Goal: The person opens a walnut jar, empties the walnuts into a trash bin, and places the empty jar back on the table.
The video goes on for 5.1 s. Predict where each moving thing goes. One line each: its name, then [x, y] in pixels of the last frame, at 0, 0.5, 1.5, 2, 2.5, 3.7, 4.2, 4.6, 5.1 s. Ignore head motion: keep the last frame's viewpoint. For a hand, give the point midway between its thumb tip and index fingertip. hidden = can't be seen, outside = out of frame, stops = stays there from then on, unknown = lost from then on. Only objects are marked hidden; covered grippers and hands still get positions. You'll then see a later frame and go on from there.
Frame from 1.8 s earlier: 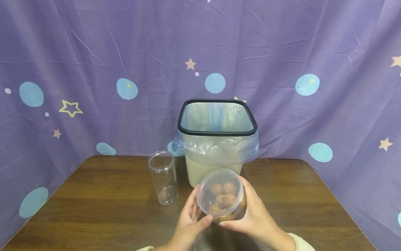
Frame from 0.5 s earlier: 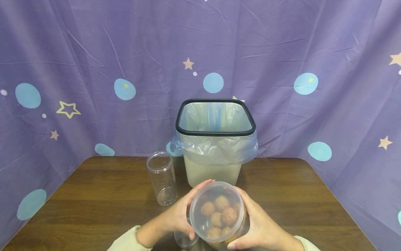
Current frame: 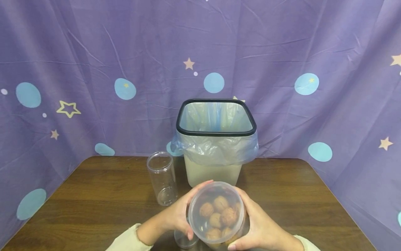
wide clear plastic walnut jar: [220, 218] [220, 216] [222, 211] [221, 210] [221, 207] [220, 204] [224, 208] [222, 215] [220, 219]
large translucent round lid: [216, 212] [216, 211] [218, 206] [218, 205] [217, 201] [217, 198] [220, 202] [218, 210] [216, 213]
bunch of walnuts: [218, 217] [218, 216] [221, 210] [221, 209] [221, 206] [221, 203] [223, 207] [221, 214] [219, 218]
right hand: [223, 215] [223, 214] [223, 209] [222, 208] [221, 205] [220, 203] [224, 206] [224, 212] [223, 215]

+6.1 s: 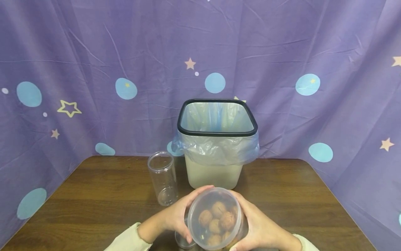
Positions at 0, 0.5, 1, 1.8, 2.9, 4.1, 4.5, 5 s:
wide clear plastic walnut jar: [219, 222] [219, 221] [220, 219] [223, 210] [224, 202] [225, 217] [223, 223] [222, 226]
large translucent round lid: [214, 218] [215, 217] [215, 214] [219, 204] [220, 198] [221, 211] [219, 220] [218, 224]
bunch of walnuts: [217, 222] [218, 221] [218, 219] [222, 209] [225, 203] [223, 216] [222, 224] [221, 228]
left hand: [198, 212] [197, 209] [197, 207] [202, 200] [205, 198] [198, 205] [197, 208] [199, 215]
right hand: [221, 219] [221, 218] [221, 216] [223, 206] [223, 202] [227, 212] [226, 219] [225, 222]

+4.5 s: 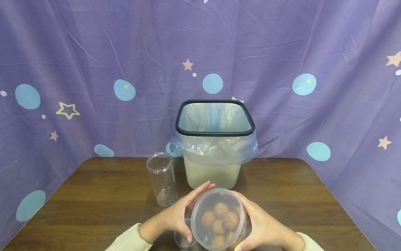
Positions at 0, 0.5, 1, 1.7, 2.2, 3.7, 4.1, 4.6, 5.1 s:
wide clear plastic walnut jar: [222, 222] [221, 225] [221, 225] [221, 221] [222, 215] [222, 206] [221, 206] [224, 209] [222, 218]
large translucent round lid: [217, 219] [216, 224] [216, 224] [217, 219] [217, 209] [217, 202] [217, 201] [219, 202] [218, 214]
bunch of walnuts: [220, 223] [219, 227] [220, 227] [220, 223] [221, 213] [222, 208] [222, 207] [224, 209] [222, 218]
left hand: [195, 207] [198, 214] [198, 217] [200, 213] [200, 206] [203, 204] [202, 203] [200, 202] [195, 204]
right hand: [224, 219] [224, 221] [224, 223] [224, 217] [223, 211] [221, 206] [221, 205] [224, 206] [225, 215]

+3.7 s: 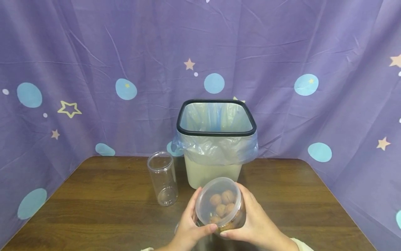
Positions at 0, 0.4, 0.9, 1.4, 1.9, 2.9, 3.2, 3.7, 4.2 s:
wide clear plastic walnut jar: [222, 206] [222, 206] [225, 209] [223, 218] [220, 226] [222, 220] [222, 216] [224, 212] [224, 210]
large translucent round lid: [218, 202] [217, 201] [220, 202] [219, 214] [216, 226] [217, 217] [218, 212] [218, 207] [217, 206]
bunch of walnuts: [223, 208] [223, 207] [225, 209] [223, 218] [220, 228] [222, 221] [222, 217] [224, 212] [225, 211]
left hand: [204, 204] [203, 203] [201, 202] [196, 204] [197, 213] [201, 211] [201, 207] [201, 204] [201, 202]
right hand: [222, 206] [222, 205] [224, 206] [226, 215] [222, 224] [224, 217] [224, 214] [224, 211] [224, 211]

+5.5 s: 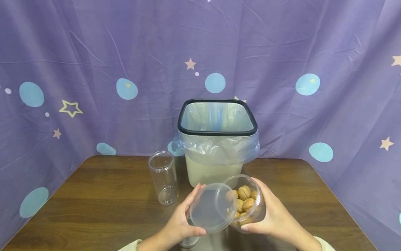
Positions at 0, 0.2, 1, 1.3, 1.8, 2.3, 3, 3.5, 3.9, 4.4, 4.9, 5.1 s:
wide clear plastic walnut jar: [241, 202] [246, 199] [261, 190] [262, 189] [266, 187] [271, 183] [272, 182] [277, 178] [278, 173] [280, 167] [284, 161] [287, 158]
large translucent round lid: [214, 208] [214, 209] [215, 214] [217, 222] [223, 237] [229, 239] [229, 237] stops
bunch of walnuts: [243, 202] [247, 199] [262, 190] [263, 189] [267, 187] [272, 183] [272, 182] [277, 178] [280, 174] [281, 168] [284, 162] [287, 159]
left hand: [198, 205] [199, 206] [199, 211] [202, 218] [208, 231] [214, 234] [215, 232] [215, 231] [214, 232] [213, 224] [202, 200] [193, 186]
right hand: [241, 200] [246, 197] [260, 188] [263, 189] [266, 186] [272, 182] [272, 182] [276, 178] [278, 175] [280, 168] [285, 162] [287, 158]

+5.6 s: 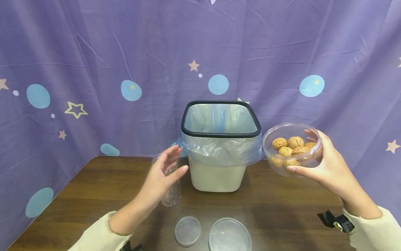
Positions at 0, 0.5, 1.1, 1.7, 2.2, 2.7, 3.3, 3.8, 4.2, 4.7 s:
wide clear plastic walnut jar: [293, 150] [291, 142] [292, 133] [286, 121] [281, 111] [274, 103] [257, 100] [251, 98] [247, 99] [243, 100]
bunch of walnuts: [293, 151] [289, 144] [292, 134] [286, 122] [281, 114] [274, 106] [260, 103] [255, 101] [250, 102] [248, 102]
left hand: [178, 157] [175, 133] [183, 114] [187, 110] [188, 111] [187, 114] stops
right hand: [293, 147] [292, 140] [294, 131] [287, 119] [283, 109] [275, 101] [259, 99] [253, 99] [248, 100] [245, 103]

